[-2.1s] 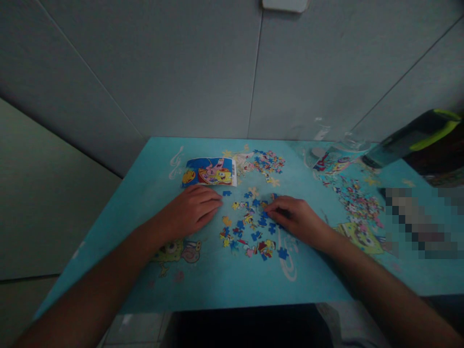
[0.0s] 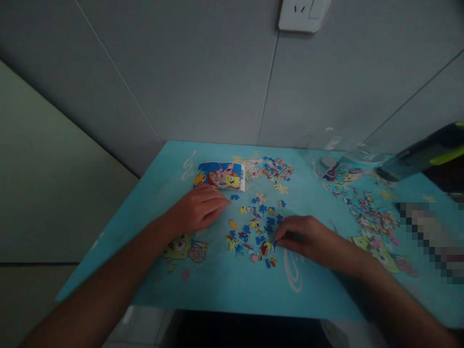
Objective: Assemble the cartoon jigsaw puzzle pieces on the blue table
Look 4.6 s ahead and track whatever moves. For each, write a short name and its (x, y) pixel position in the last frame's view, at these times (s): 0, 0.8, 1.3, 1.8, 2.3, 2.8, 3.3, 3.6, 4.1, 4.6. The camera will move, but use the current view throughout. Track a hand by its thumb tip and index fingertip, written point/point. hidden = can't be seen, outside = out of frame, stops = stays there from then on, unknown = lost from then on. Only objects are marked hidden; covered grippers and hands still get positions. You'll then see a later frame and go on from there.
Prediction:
blue puzzle piece: (274, 243) (269, 228) (275, 217) (284, 206) (272, 223) (270, 223) (266, 214) (263, 212) (261, 208) (264, 214)
left hand: (219, 210)/(230, 207) (228, 210)/(235, 208) (228, 211)/(234, 209) (239, 208)/(245, 206) (237, 209)/(242, 207) (245, 217)/(250, 214) (249, 225)/(254, 222) (250, 227)/(255, 225) (256, 223)/(259, 209) (255, 219)/(257, 209)
right hand: (279, 242)/(276, 244) (273, 231)/(264, 229) (277, 221)/(272, 219) (287, 207)/(282, 207) (277, 229)/(272, 227) (274, 229)/(268, 228) (274, 231)/(266, 220) (270, 240)/(263, 228) (272, 226)/(260, 215) (271, 218)/(264, 212)

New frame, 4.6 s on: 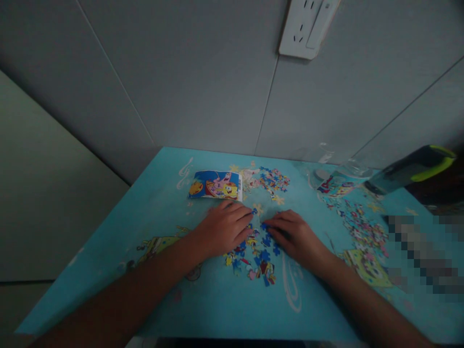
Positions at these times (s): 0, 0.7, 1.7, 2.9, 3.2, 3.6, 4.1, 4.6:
blue puzzle piece: (264, 226) (261, 221) (261, 219) (259, 215) stops
left hand: (254, 231)/(256, 220) (256, 235)/(258, 225) (251, 234)/(257, 225) (256, 245)/(263, 225) (254, 241)/(262, 224) (240, 217)/(245, 210) (223, 199)/(228, 194) (224, 201)/(228, 197)
right hand: (270, 230)/(263, 224) (267, 222)/(266, 224) (268, 225)/(264, 222) (286, 240)/(276, 241) (288, 227)/(276, 224) (290, 221)/(279, 216) (281, 228)/(274, 226) (275, 238)/(270, 233)

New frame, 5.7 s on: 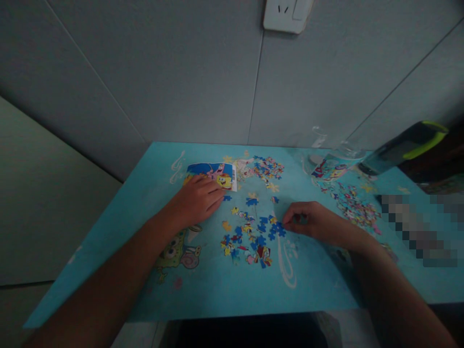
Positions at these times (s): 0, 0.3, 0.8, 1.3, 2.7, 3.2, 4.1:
right hand: (287, 226)/(285, 227) (285, 234)/(280, 230) (271, 239)/(262, 236) (267, 244)/(261, 239) (277, 245)/(274, 246) (277, 218)/(278, 221) (289, 199)/(287, 200)

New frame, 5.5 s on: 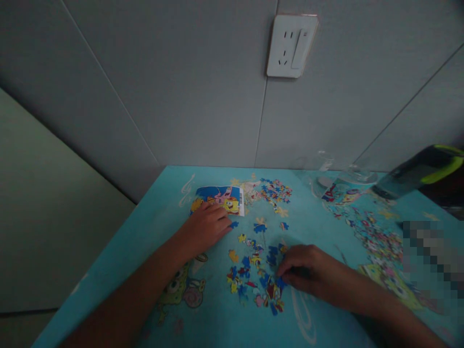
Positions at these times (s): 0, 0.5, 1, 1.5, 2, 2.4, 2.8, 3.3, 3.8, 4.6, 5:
blue puzzle piece: (281, 283) (279, 282) (279, 282) (279, 282) (266, 247) (268, 243) (289, 226) (289, 226) (287, 224) hidden hidden
left hand: (231, 226)/(229, 226) (233, 228)/(231, 226) (230, 224)/(236, 225) (233, 228)/(237, 224) (241, 233)/(247, 227) (258, 247)/(265, 242) (251, 245)/(254, 245) (252, 246)/(254, 247) (252, 247)/(254, 247) (256, 249)/(263, 234) (262, 249)/(266, 232)
right hand: (285, 279)/(276, 283) (284, 278)/(276, 282) (286, 279)/(276, 282) (285, 279)/(276, 280) (272, 254)/(266, 250) (274, 247)/(267, 240) (295, 228)/(291, 225) (294, 229)/(290, 224) (292, 228)/(287, 228) (291, 234)/(279, 227) (291, 233)/(280, 227)

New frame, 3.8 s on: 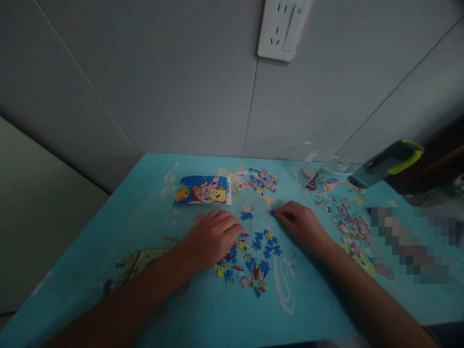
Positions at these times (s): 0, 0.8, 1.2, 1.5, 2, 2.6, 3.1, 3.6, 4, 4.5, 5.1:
left hand: (239, 235)/(241, 235) (243, 236)/(250, 223) (249, 236)/(253, 221) (250, 238)/(253, 221) (249, 239)/(251, 222) (235, 225)/(229, 207) (234, 223)/(229, 208) (231, 222)/(229, 208) (222, 215)/(227, 206) stops
right hand: (278, 216)/(272, 216) (276, 221)/(265, 216) (276, 221)/(266, 216) (277, 220)/(268, 217) (277, 219)/(269, 215) (280, 215)/(273, 214) (282, 213)/(276, 212) (282, 213)/(276, 213) (278, 217)/(271, 216) (253, 238)/(247, 233) (257, 256)/(252, 253)

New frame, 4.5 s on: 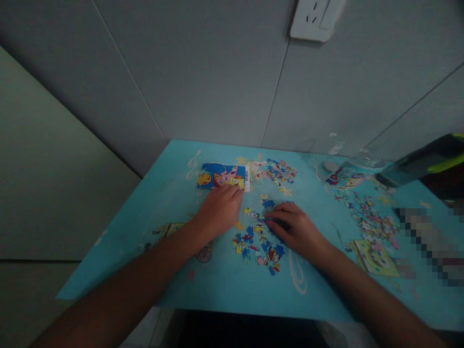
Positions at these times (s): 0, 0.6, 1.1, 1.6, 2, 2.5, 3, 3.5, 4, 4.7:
left hand: (240, 200)/(244, 195) (240, 200)/(244, 194) (240, 200)/(244, 193) (240, 200)/(244, 193) (240, 200)/(244, 192) (241, 201)/(244, 193) (241, 202)/(245, 193) (240, 202)/(246, 193) (246, 207)/(250, 199) (252, 217)/(253, 216)
right hand: (269, 223)/(264, 218) (273, 239)/(268, 236) (266, 270)/(263, 268) (274, 259)/(269, 257) (269, 268)/(265, 267) (285, 235)/(280, 234) (282, 255)/(275, 255) (284, 258)/(281, 260) (282, 236)/(275, 237) (280, 236)/(273, 236)

